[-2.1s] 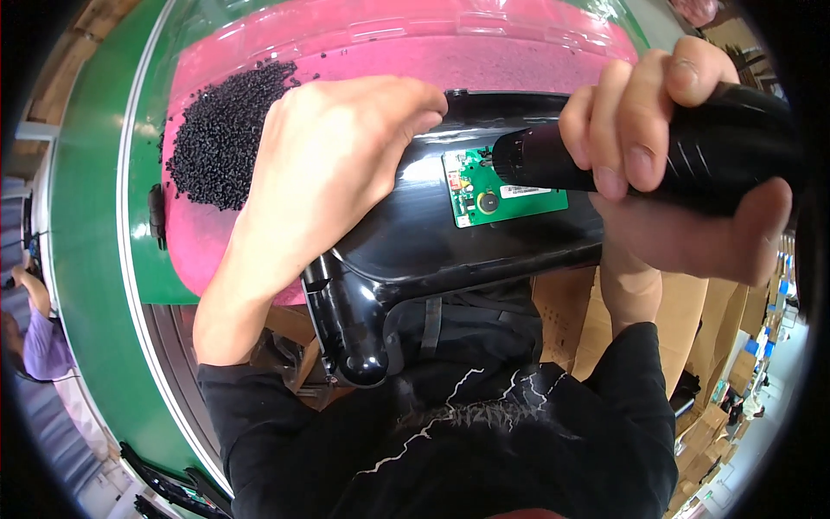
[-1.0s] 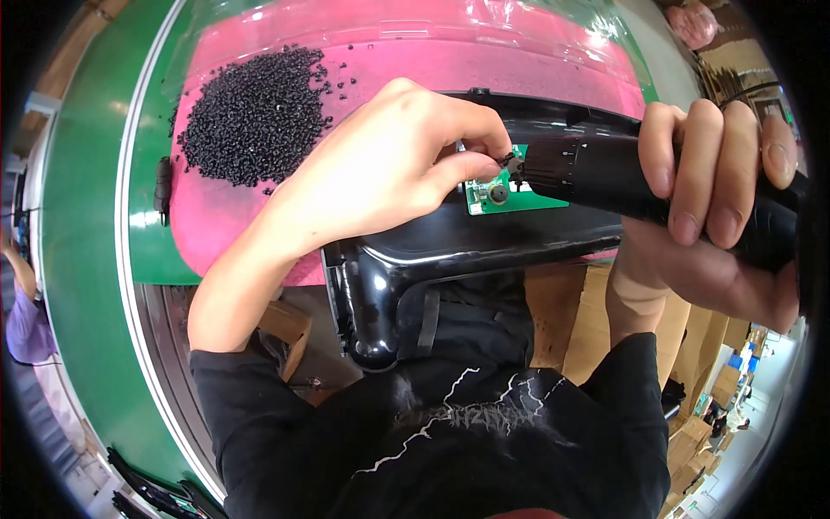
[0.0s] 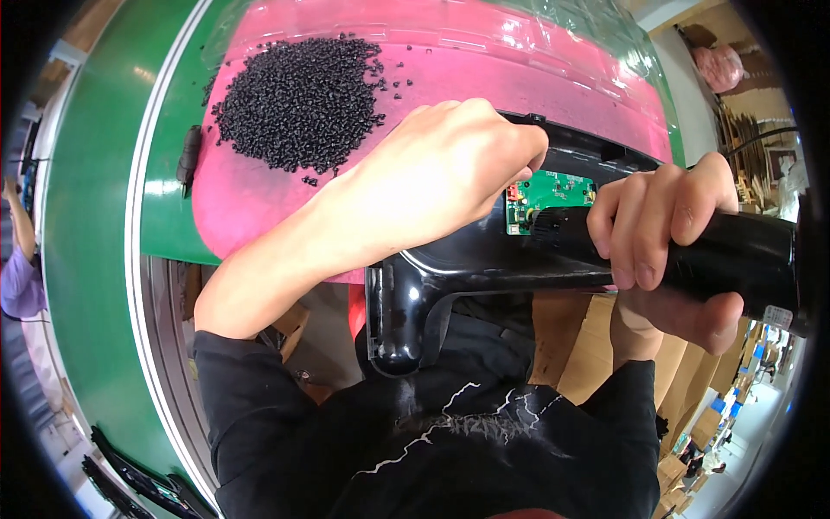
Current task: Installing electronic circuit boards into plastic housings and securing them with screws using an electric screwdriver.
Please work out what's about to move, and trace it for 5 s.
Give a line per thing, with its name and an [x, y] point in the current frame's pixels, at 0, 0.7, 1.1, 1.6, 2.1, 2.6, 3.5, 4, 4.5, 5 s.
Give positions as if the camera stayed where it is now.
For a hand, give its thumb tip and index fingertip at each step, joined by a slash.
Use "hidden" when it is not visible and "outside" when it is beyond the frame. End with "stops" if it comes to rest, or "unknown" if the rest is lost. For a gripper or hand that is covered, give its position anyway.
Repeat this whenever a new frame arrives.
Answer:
black electric screwdriver: [668, 249] [671, 247] [692, 274] [685, 277] [675, 286] [704, 245] [699, 225] [666, 128] [659, 119] [659, 119]
black plastic housing with circuit board: [499, 234] [513, 243] [548, 239] [548, 239] [548, 239] [548, 239] [559, 227] [564, 242] [605, 232] [641, 240]
left hand: [518, 168]/[520, 159] [514, 196]/[512, 173] [562, 224]/[567, 203] [554, 238]/[574, 213] [551, 228]/[564, 214] [538, 117]/[514, 50] [508, 148]/[513, 113] [495, 168]/[494, 138] [497, 153]/[494, 124] [499, 162]/[492, 143]
right hand: [728, 363]/[693, 220] [725, 340]/[662, 199] [747, 417]/[782, 316] [756, 362]/[769, 260] [754, 363]/[765, 266] [759, 282]/[729, 208] [746, 294]/[710, 216] [753, 184]/[740, 149] [777, 373]/[787, 359] unknown

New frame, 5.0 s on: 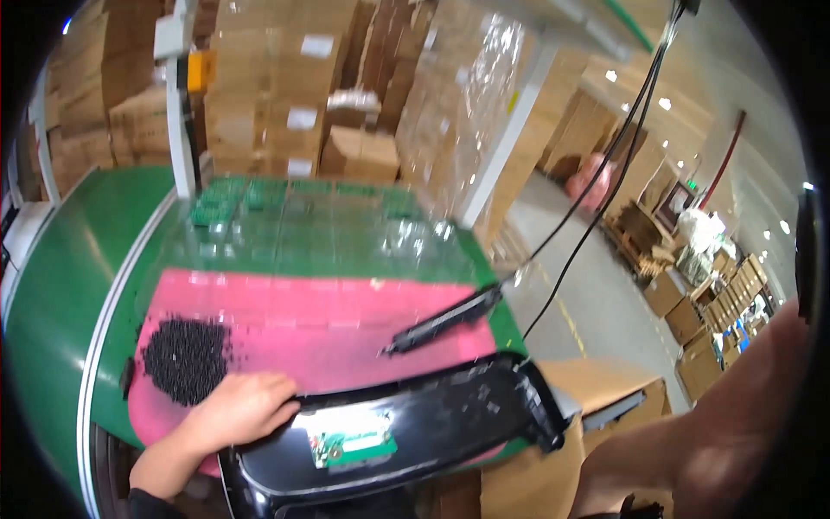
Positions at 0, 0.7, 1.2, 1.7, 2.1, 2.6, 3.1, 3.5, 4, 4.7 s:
black plastic housing with circuit board: [396, 435] [296, 328] [69, 377] [35, 367] [49, 382] stops
black plastic housing: hidden hidden hidden hidden [616, 481] [605, 489] [645, 434] [528, 430] [368, 426] [359, 423]
left hand: [294, 410]/[287, 398] [129, 440]/[118, 415] [56, 422]/[58, 405] unknown

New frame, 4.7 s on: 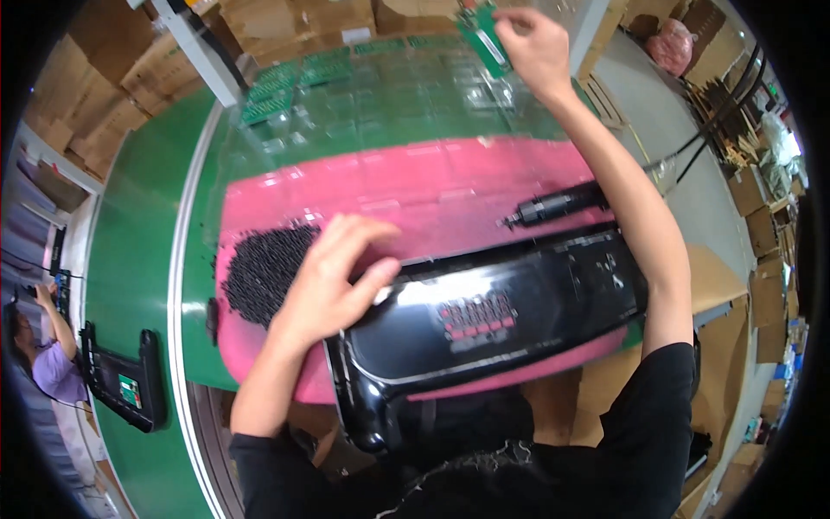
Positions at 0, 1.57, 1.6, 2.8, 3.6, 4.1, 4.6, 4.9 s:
black electric screwdriver: [571, 201] [571, 201] [571, 201] [553, 168] [511, 253] [500, 269] [517, 258] [524, 266]
black plastic housing: [486, 318] [460, 306] stops
green circuit board: [485, 39] [454, 297] [454, 298] [452, 287] stops
left hand: [394, 269]/[390, 235] [408, 325]/[412, 271] [408, 325]/[412, 271] [313, 229]/[309, 212] [374, 271]/[377, 260] [401, 291]/[406, 264] [401, 244]/[405, 239] [418, 275]/[419, 265]
right hand: [499, 22]/[498, 11] [496, 306]/[492, 257] [496, 307]/[492, 258] [587, 130]/[579, 133] [602, 231]/[535, 183] [571, 291]/[534, 214] [584, 299]/[557, 219] [599, 285]/[575, 221]

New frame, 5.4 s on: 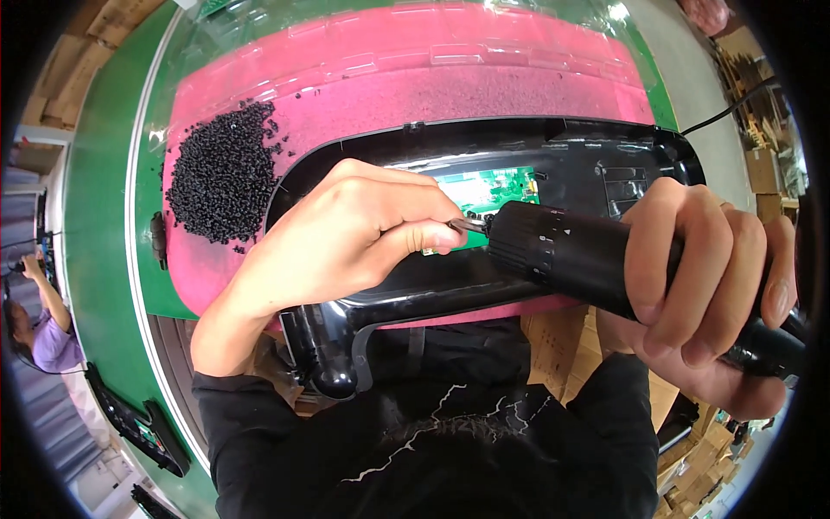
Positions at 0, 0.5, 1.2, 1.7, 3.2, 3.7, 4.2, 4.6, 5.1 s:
black electric screwdriver: [635, 275] [640, 252] [664, 147] [677, 144] [620, 140] [636, 192] [585, 233] [596, 239] [501, 198]
black plastic housing: [480, 231] [480, 231] [480, 231] [480, 231] [480, 231] [480, 231] [480, 231] [480, 231] [455, 217]
green circuit board: [480, 208] [480, 208] [479, 205] [476, 203] [473, 201] [466, 196] stops
left hand: [449, 244]/[447, 226] [446, 222]/[444, 209] [422, 207]/[427, 197] [418, 212]/[421, 196] [404, 214]/[405, 198] [403, 219]/[399, 202] [411, 214]/[411, 202] [416, 211]/[412, 196] [366, 134]/[349, 148]
right hand: [738, 410]/[762, 297] [723, 418]/[760, 306] [783, 225]/[661, 88] [780, 179]/[660, 68] [774, 252]/[628, 90] unknown

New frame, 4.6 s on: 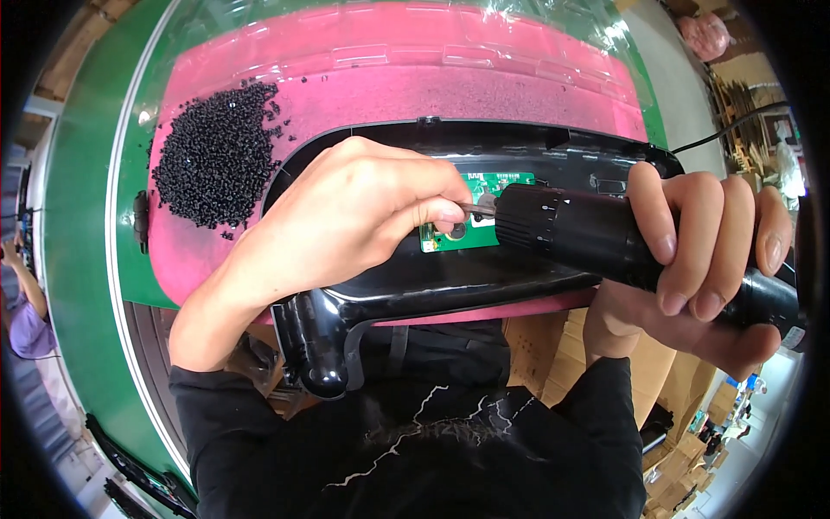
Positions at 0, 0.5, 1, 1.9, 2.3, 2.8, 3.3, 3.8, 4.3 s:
black electric screwdriver: [642, 244] [627, 201] [602, 130] [651, 212] [653, 232] [645, 243] [627, 249] [625, 224] [650, 260]
black plastic housing: [473, 228] [467, 228] [440, 234] [462, 248] [462, 248] [462, 248] [447, 256] [458, 253] [475, 236]
left hand: [457, 215]/[455, 202] [427, 136]/[401, 147] [360, 167]/[356, 161] [423, 224]/[412, 198] [434, 245]/[417, 223] [434, 254]/[425, 229] [408, 177]/[363, 189] [393, 222]/[380, 199] [402, 252]/[400, 218]
right hand: [752, 376]/[766, 264] [698, 306]/[680, 142] [459, 276]/[448, 14] [761, 402]/[787, 164] unknown

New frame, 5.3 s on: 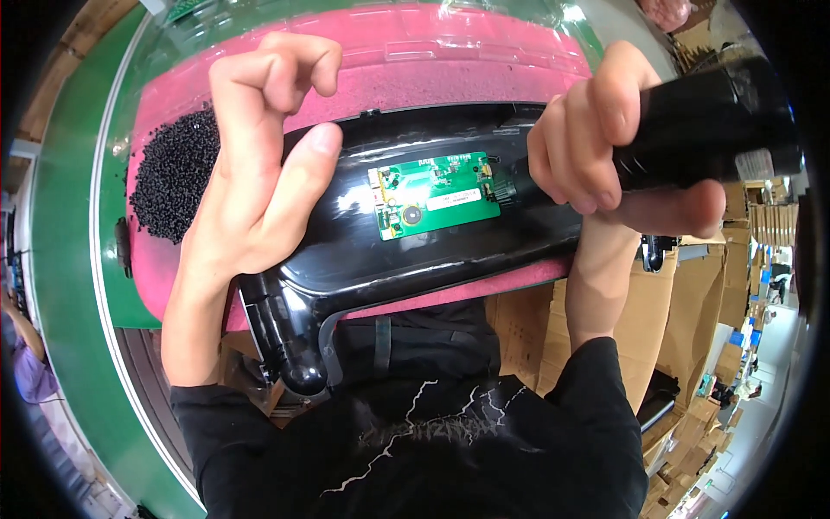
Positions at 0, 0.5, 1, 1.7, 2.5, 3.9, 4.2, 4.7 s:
black electric screwdriver: [655, 143] [646, 158] [568, 73] [562, 65] stops
black plastic housing: [441, 214] [441, 214] [449, 221] [61, 108] [55, 301] [62, 332] stops
black plastic housing: hidden hidden hidden [683, 267] hidden [393, 206] stops
green circuit board: [434, 195] [434, 195] [431, 209] [79, 214] [61, 304] [67, 338] stops
green circuit board: hidden hidden hidden hidden hidden outside outside [346, 54]
left hand: [321, 143]/[296, 88] [325, 124]/[331, 95] [331, 161]/[320, 136] [55, 306]/[52, 301] [57, 307]/[54, 296] [343, 143]/[333, 133] [347, 147]/[339, 136] [276, 117]/[278, 22]
right hand: [729, 263]/[632, 129] [697, 284]/[599, 205] [605, 24]/[593, 30] [736, 244]/[750, 251] unknown

